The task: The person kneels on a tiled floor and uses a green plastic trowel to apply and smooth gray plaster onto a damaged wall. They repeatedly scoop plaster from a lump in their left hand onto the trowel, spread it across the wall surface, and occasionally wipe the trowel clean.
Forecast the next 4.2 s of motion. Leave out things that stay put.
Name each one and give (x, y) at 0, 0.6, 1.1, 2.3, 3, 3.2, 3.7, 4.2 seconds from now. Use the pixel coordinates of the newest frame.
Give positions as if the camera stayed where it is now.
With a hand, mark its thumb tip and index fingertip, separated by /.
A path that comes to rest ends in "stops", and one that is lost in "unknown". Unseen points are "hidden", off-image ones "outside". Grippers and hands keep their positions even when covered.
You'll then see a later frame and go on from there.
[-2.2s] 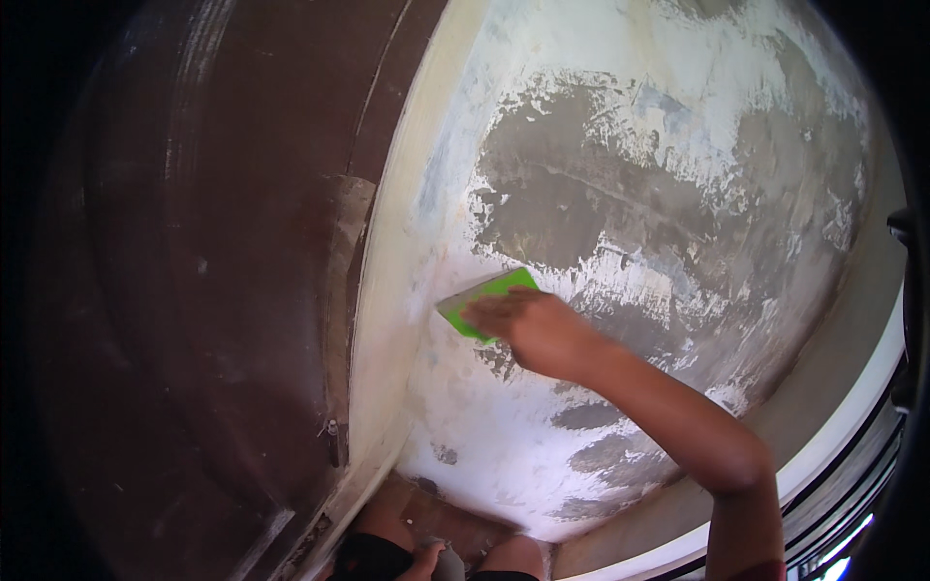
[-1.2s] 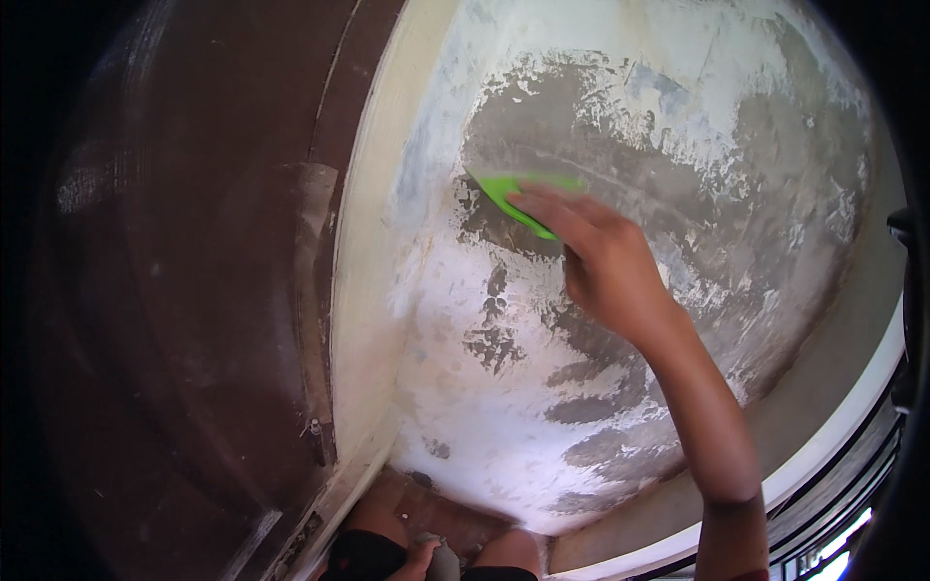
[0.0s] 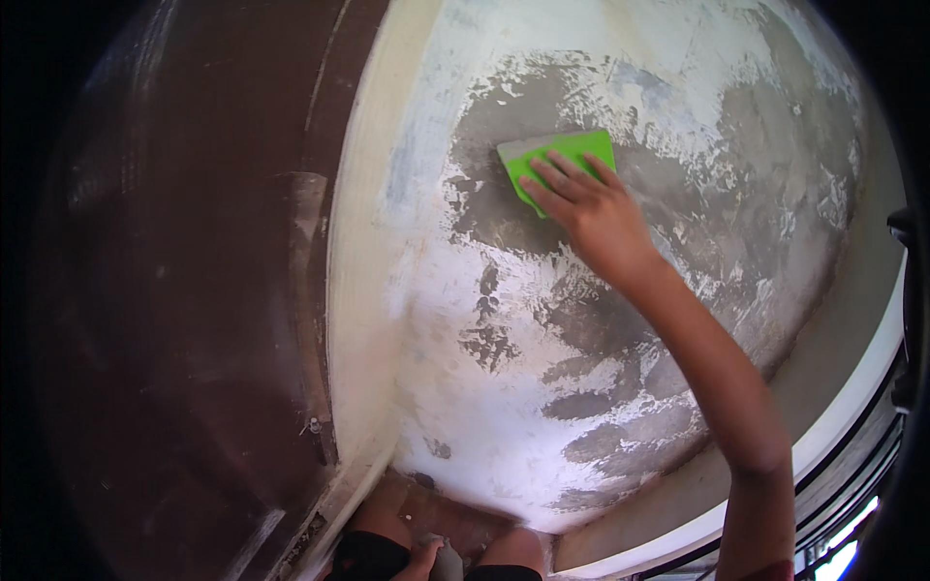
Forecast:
green plastic trowel: (557, 167) (546, 280) (582, 165) (579, 221) (575, 165) (584, 189) (540, 305) (558, 159)
right hand: (565, 212)/(524, 184) (555, 331)/(522, 307) (598, 205)/(562, 170) (578, 264)/(555, 231) (588, 210)/(544, 173) (588, 228)/(560, 193) (537, 348)/(512, 318) (552, 200)/(529, 163)

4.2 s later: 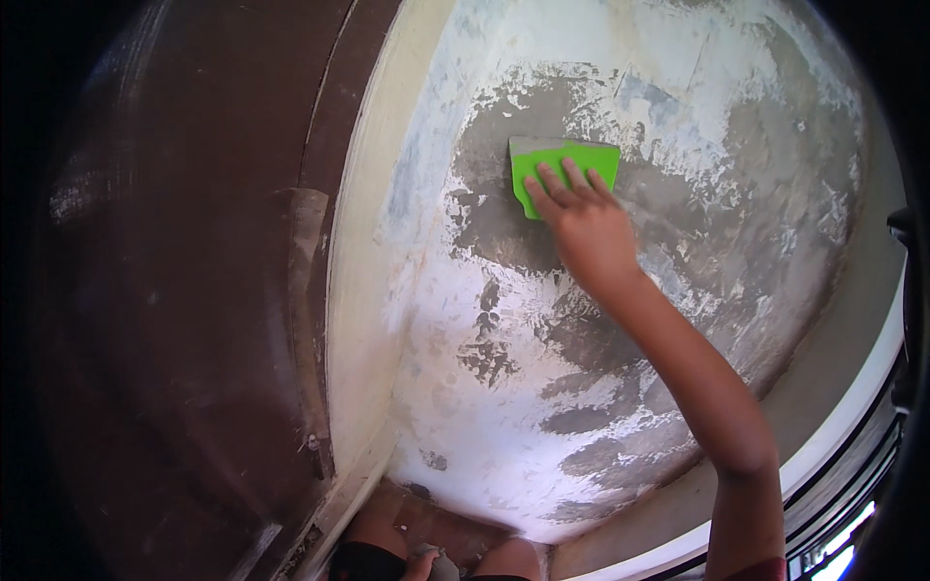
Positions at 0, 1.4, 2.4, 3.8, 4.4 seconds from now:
green plastic trowel: (562, 174) (482, 280) (513, 506) (503, 208) (494, 235)
small bag of gray plaster: (445, 568) (443, 576) outside (441, 574) (440, 571)
right hand: (556, 215)/(534, 178) (481, 323)/(460, 294) (535, 512)/(522, 497) (515, 252)/(484, 235) (512, 283)/(485, 265)

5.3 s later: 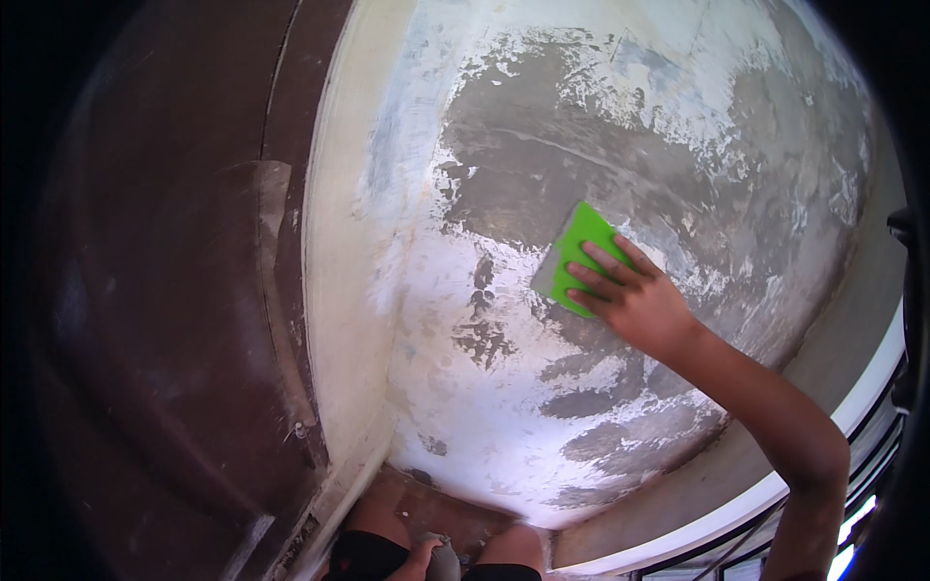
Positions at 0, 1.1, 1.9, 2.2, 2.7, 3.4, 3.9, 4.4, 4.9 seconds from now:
green plastic trowel: (580, 260) (556, 223) (537, 504) (496, 559) (484, 575) (480, 575) outside (508, 531) (498, 200)
small bag of gray plaster: (443, 562) (440, 561) outside outside outside outside outside (402, 548) (438, 551)
left hand: (441, 542)/(444, 542) (435, 543)/(439, 541) (415, 553)/(428, 557) (423, 580)/(425, 574) outside outside outside/(440, 573) (391, 511)/(383, 502) (427, 527)/(430, 529)
right hand: (605, 307)/(574, 291) (578, 269)/(551, 253) (567, 517)/(563, 493) (516, 555)/(510, 537) (504, 570)/(492, 556) (502, 565)/(487, 550) (502, 569)/(481, 553) (534, 526)/(508, 507) (528, 244)/(490, 234)

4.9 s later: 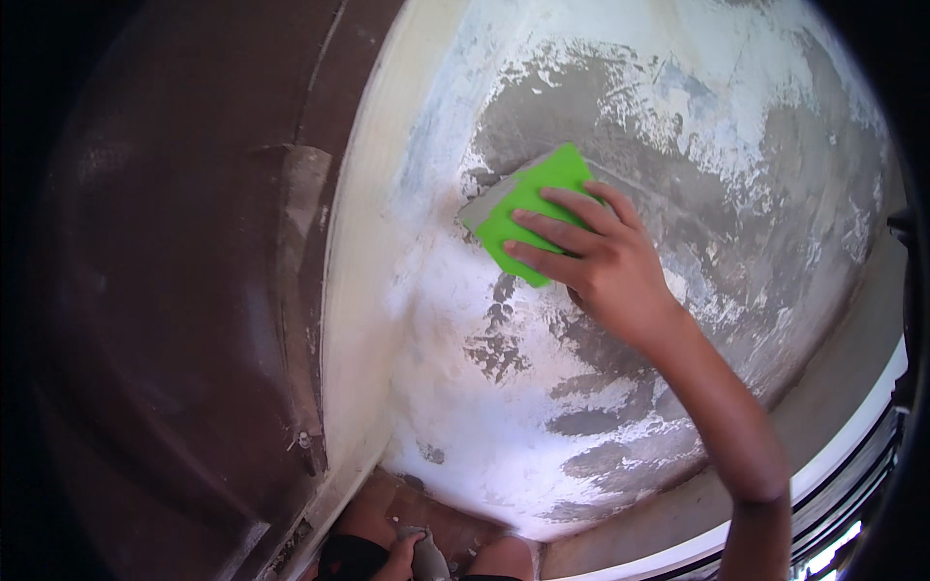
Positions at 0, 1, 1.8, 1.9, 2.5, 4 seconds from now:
green plastic trowel: (532, 214) (603, 269) (585, 369) (608, 340) (527, 213) (586, 259)
right hand: (559, 261)/(521, 248) (639, 303)/(618, 274) (603, 417)/(606, 374) (611, 392)/(621, 350) (555, 257)/(519, 239) (610, 301)/(581, 283)

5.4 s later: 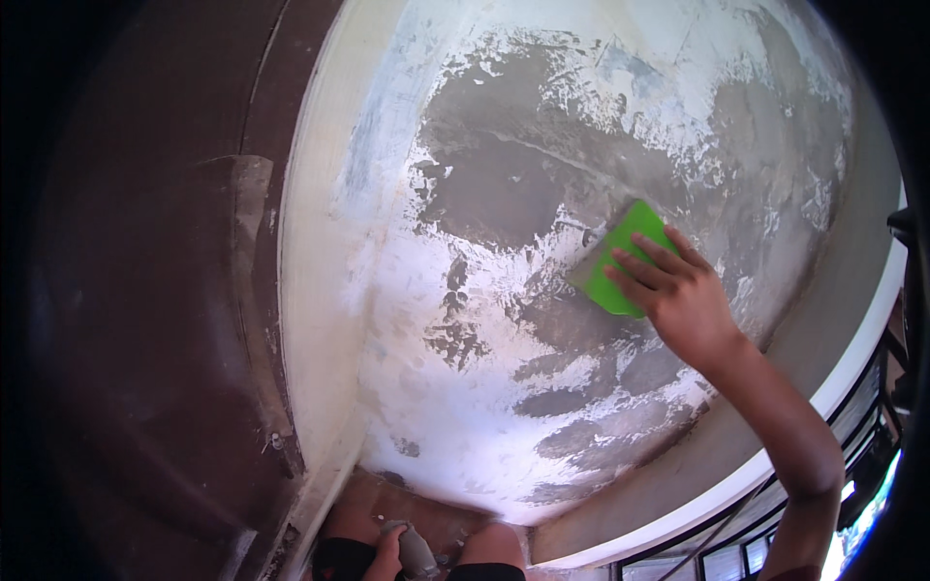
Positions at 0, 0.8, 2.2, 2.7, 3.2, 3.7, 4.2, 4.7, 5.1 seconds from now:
green plastic trowel: (628, 260) (575, 236) (623, 252) (457, 188) (599, 260) (456, 162) (539, 240) (493, 175) (526, 185)
right hand: (639, 289)/(606, 270) (594, 276)/(561, 257) (641, 287)/(604, 261) (477, 224)/(447, 210) (621, 296)/(590, 279) (480, 202)/(457, 181) (557, 282)/(528, 250) (518, 217)/(486, 197) (552, 221)/(515, 204)

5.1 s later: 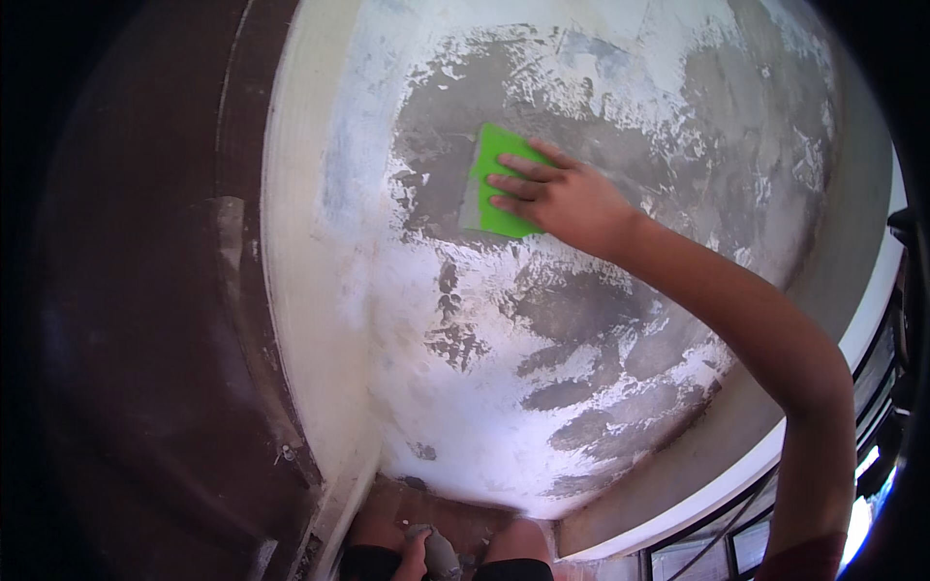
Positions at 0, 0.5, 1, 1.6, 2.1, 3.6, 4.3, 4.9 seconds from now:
green plastic trowel: (506, 182) (568, 237) (444, 233) (561, 515) hidden (490, 558) (494, 573) outside
small bag of gray plaster: (440, 555) (441, 554) (439, 552) (436, 548) hidden (441, 580) outside outside
left hand: (424, 530)/(422, 531) (427, 529)/(425, 529) (426, 531)/(422, 530) (430, 540)/(433, 538) (435, 523)/(440, 523) (460, 577)/(451, 566) outside/(450, 577) outside/(452, 580)
right hand: (536, 214)/(497, 202) (587, 264)/(553, 243) (459, 265)/(442, 253) (551, 525)/(546, 515) (530, 575)/(522, 574) (514, 546)/(495, 537) (515, 559)/(497, 554) (508, 564)/(488, 563)

